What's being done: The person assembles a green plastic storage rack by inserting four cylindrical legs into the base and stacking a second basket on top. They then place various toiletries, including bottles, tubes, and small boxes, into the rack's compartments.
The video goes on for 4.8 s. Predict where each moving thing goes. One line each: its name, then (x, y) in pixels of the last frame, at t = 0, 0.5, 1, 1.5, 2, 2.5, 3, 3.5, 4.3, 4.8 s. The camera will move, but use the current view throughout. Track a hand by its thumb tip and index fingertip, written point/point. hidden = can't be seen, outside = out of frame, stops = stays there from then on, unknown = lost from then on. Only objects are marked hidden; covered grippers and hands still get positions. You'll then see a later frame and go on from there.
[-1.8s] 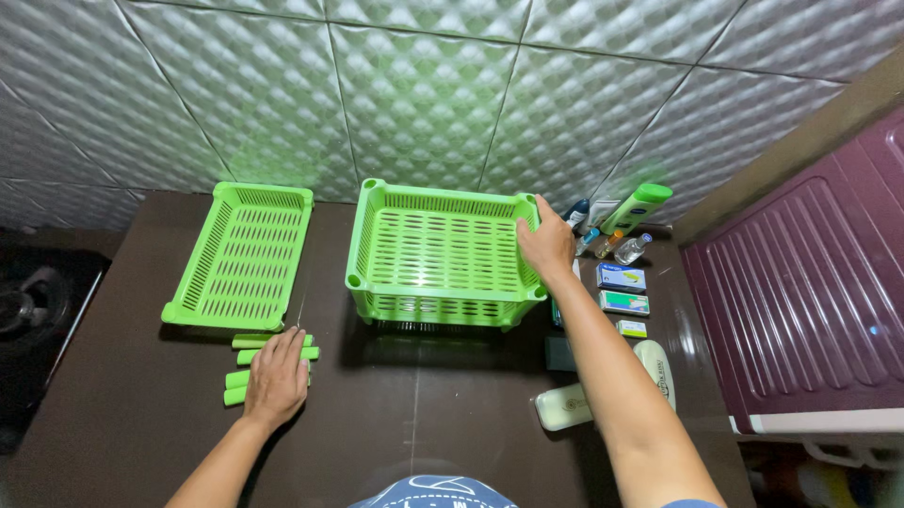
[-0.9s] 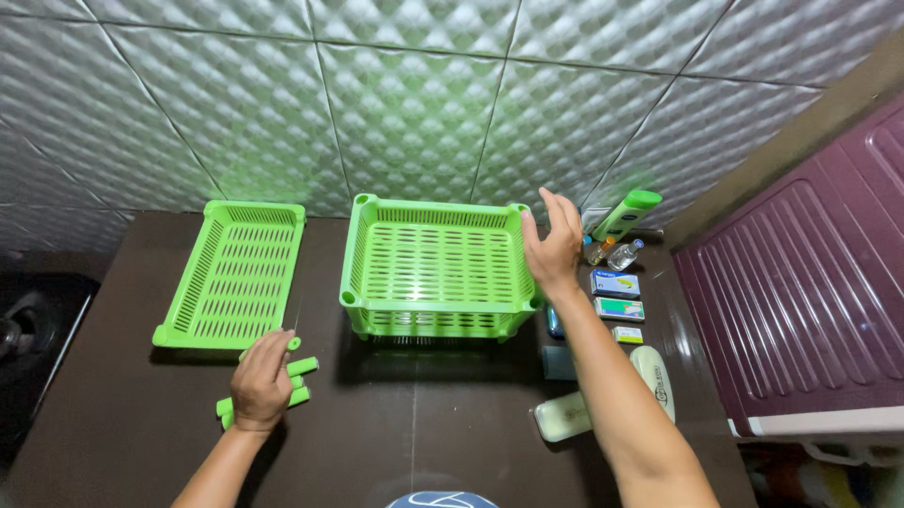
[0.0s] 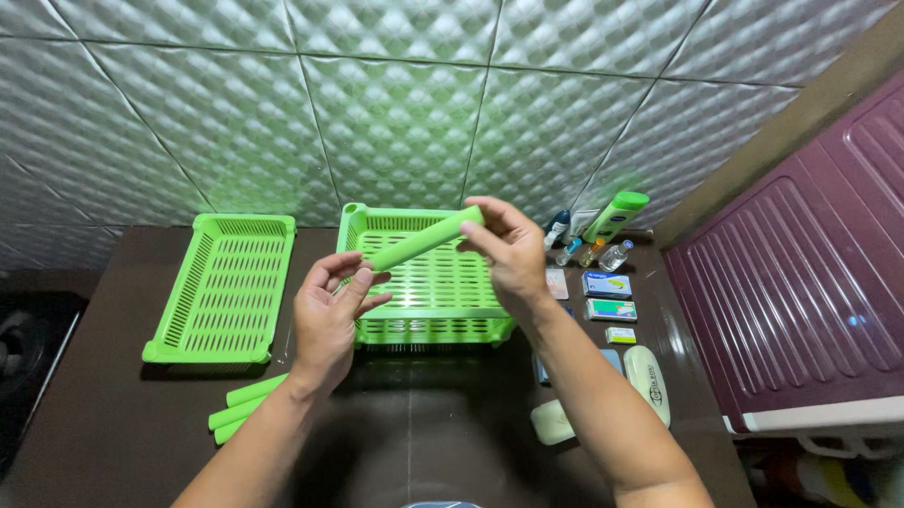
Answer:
green cylindrical leg: (421, 241) (535, 193) (525, 192) (520, 192) stops
green cylindrical leg: (264, 388) (264, 388) (271, 388) (286, 385) (308, 373) (322, 370) (348, 376) (438, 370) (547, 292) (538, 288)
green cylindrical leg: (244, 409) (244, 409) (244, 409) (244, 415) (258, 394) (277, 381) (295, 381) (285, 375) (240, 316) (268, 273)
green cylindrical leg: (243, 425) (243, 425) (243, 425) (247, 418) (251, 412) (273, 398) (288, 398) (277, 390) (221, 335) (247, 292)
left hand: (364, 275)/(362, 257) (313, 386)/(302, 358) (305, 405)/(288, 366) (292, 404)/(289, 372) (305, 387)/(312, 364) (310, 383)/(326, 362) (331, 391)/(347, 374) (323, 379)/(324, 363) (256, 296)/(239, 292) (273, 240)/(252, 233)
right hand: (468, 228)/(471, 201) (548, 178)/(552, 155) (531, 179)/(532, 154) (524, 182)/(524, 155) (521, 187)/(549, 146) (386, 394)/(372, 373) (374, 385)/(365, 370) (448, 404)/(450, 375) (524, 306)/(533, 289) (518, 309)/(526, 293)

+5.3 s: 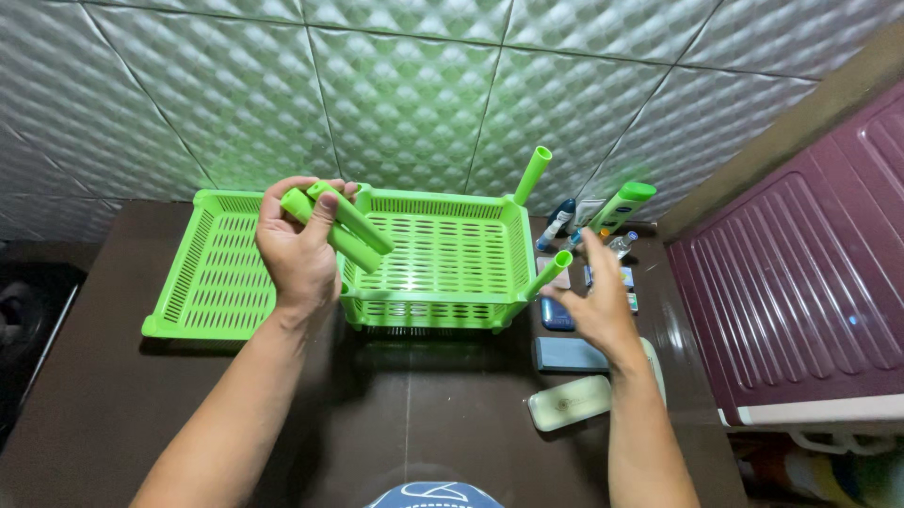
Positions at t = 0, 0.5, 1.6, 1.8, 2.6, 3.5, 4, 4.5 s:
green cylindrical leg: (350, 217) (379, 220) (355, 164) (346, 166) (351, 179) (352, 182) (355, 180) (349, 168)
green cylindrical leg: (333, 233) (359, 229) (320, 239) stops
left hand: (331, 194)/(314, 181) (370, 195)/(355, 178) (324, 197)/(316, 191) (323, 195)/(315, 190) (321, 195)/(314, 189) (318, 192)/(312, 187) (311, 190)/(306, 187) (300, 188)/(297, 187)
right hand: (546, 287)/(580, 230) (387, 254)/(389, 217) (355, 163)/(350, 147) (346, 164)/(344, 147) (349, 170)/(349, 151) (337, 186)/(340, 158) (349, 192)/(348, 179) (356, 188)/(360, 150)

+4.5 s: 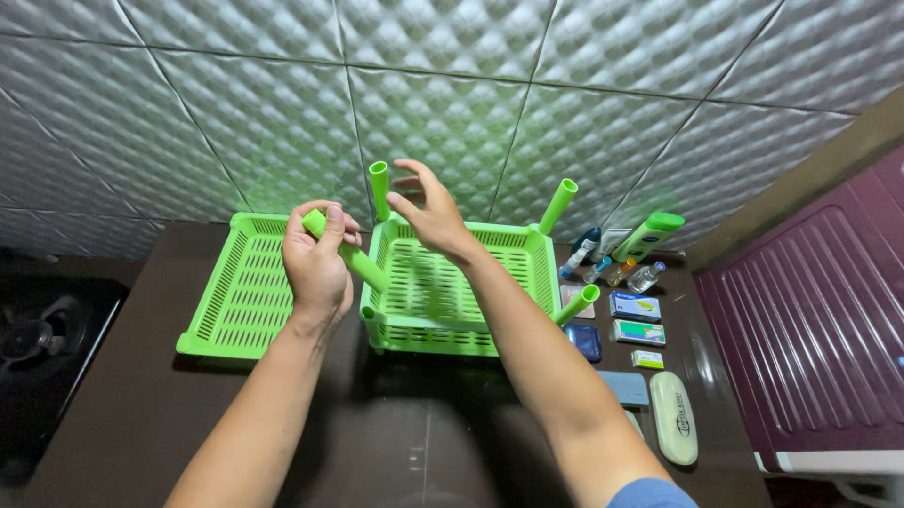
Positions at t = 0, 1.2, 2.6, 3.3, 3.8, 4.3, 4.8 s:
green cylindrical leg: (349, 253) (371, 283) (370, 292) (346, 305) stops
green slotted basket tray: (256, 288) (256, 288) (264, 282) (305, 180) (462, 222) (451, 234) (449, 233)
left hand: (336, 208)/(333, 207) (362, 256)/(369, 252) (259, 343)/(250, 329) (172, 254)/(191, 234) (336, 205)/(346, 218) (340, 206)/(352, 216) (346, 206)/(359, 217)
right hand: (389, 208)/(393, 172) (357, 283)/(367, 265) (354, 294)/(367, 281) (556, 180)/(544, 114) (601, 217)/(583, 187) (588, 251)/(577, 218) (584, 253)/(574, 221)

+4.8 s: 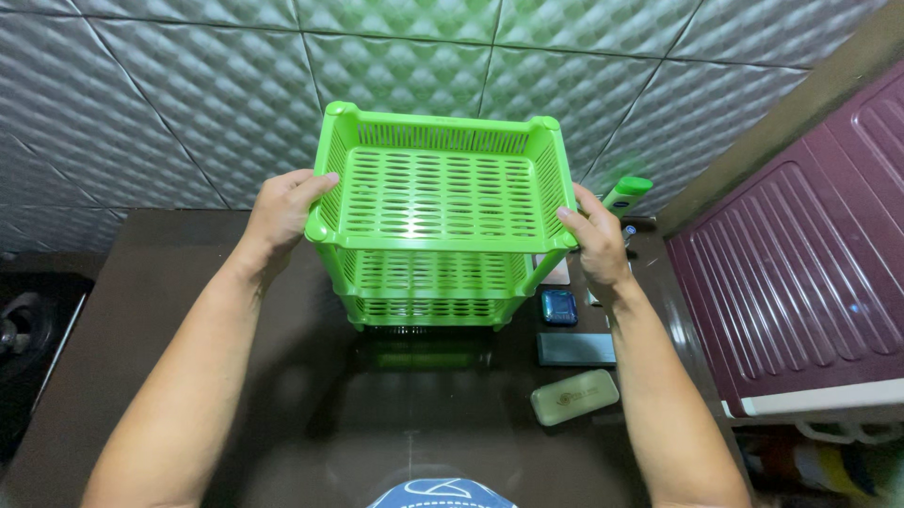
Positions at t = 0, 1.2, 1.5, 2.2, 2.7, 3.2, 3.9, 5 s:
left hand: (332, 177)/(345, 189) (332, 175)/(345, 188) (332, 176)/(345, 187) (321, 129)/(320, 122) (338, 122)/(348, 119) (324, 113)/(342, 123) (319, 125)/(334, 119) (386, 170)/(348, 120)
right hand: (562, 210)/(551, 183) (559, 213)/(548, 187) (557, 212)/(547, 185) (541, 139)/(539, 118) (544, 137)/(540, 122) (545, 138)/(544, 122) (544, 137)/(544, 123) (506, 157)/(542, 118)

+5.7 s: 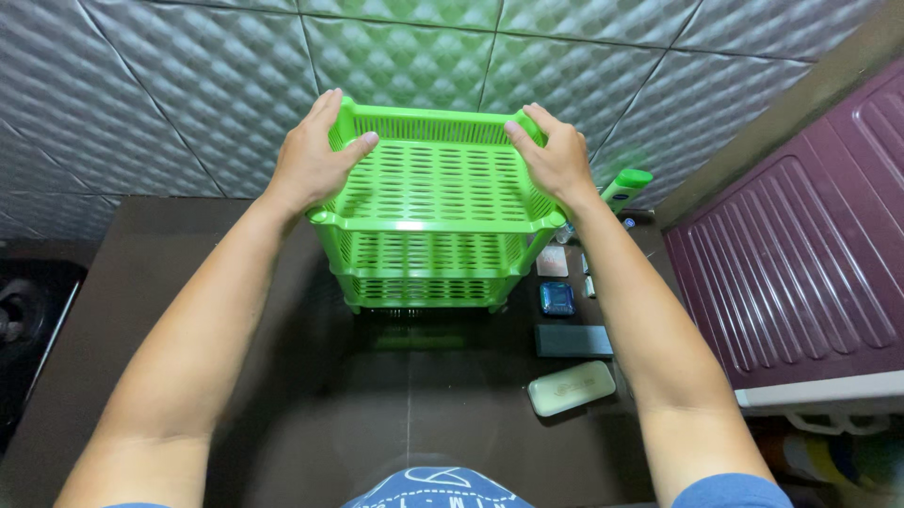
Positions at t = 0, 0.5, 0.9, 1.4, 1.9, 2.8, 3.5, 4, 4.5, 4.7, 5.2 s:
cream oval glasses case: hidden hidden (642, 358) (649, 352) (473, 321) hidden hidden (472, 288) stops
long gray-blue box: (575, 340) (575, 340) (575, 340) (575, 340) (575, 340) (575, 340) (575, 340) (575, 340) (575, 339) (543, 337) (419, 293)
left hand: (372, 137)/(333, 88) (333, 131)/(311, 100) (331, 191)/(326, 155) (324, 191)/(321, 153) (322, 192)/(322, 155) (327, 195)/(325, 156) stops
right hand: (509, 127)/(528, 107) (593, 203)/(591, 190) (614, 372)/(633, 354) (632, 363)/(668, 346) (467, 343)/(494, 306) (450, 256)/(459, 228) (451, 257)/(455, 231) (545, 338)/(542, 316) (566, 356)/(552, 316) (528, 368)/(521, 314) (408, 295)/(397, 267)

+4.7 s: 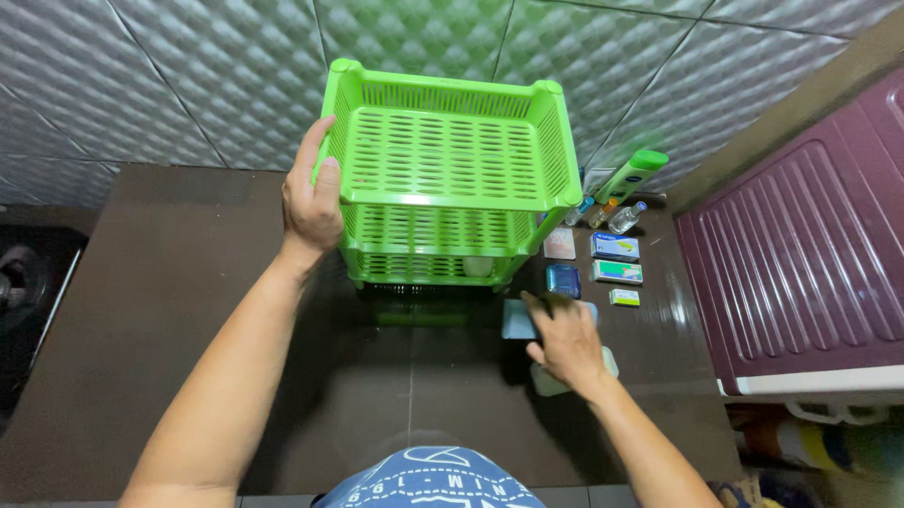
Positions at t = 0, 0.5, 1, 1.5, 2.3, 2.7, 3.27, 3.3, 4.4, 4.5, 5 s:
long gray-blue box: (548, 319) (424, 270) hidden hidden hidden hidden hidden hidden hidden hidden hidden
translucent cream rectangular case: (575, 371) (575, 371) (575, 371) (575, 371) (577, 373) (563, 373) (421, 270) (417, 269) (411, 262) stops
right hand: (532, 349)/(527, 295) (413, 273)/(403, 243) (383, 218)/(381, 194) (384, 220)/(381, 195) (563, 417)/(561, 353) (564, 394)/(558, 350) (426, 288)/(422, 254) (422, 284)/(413, 253) (433, 310)/(430, 291) (472, 322)/(471, 310) (540, 274)/(565, 251)

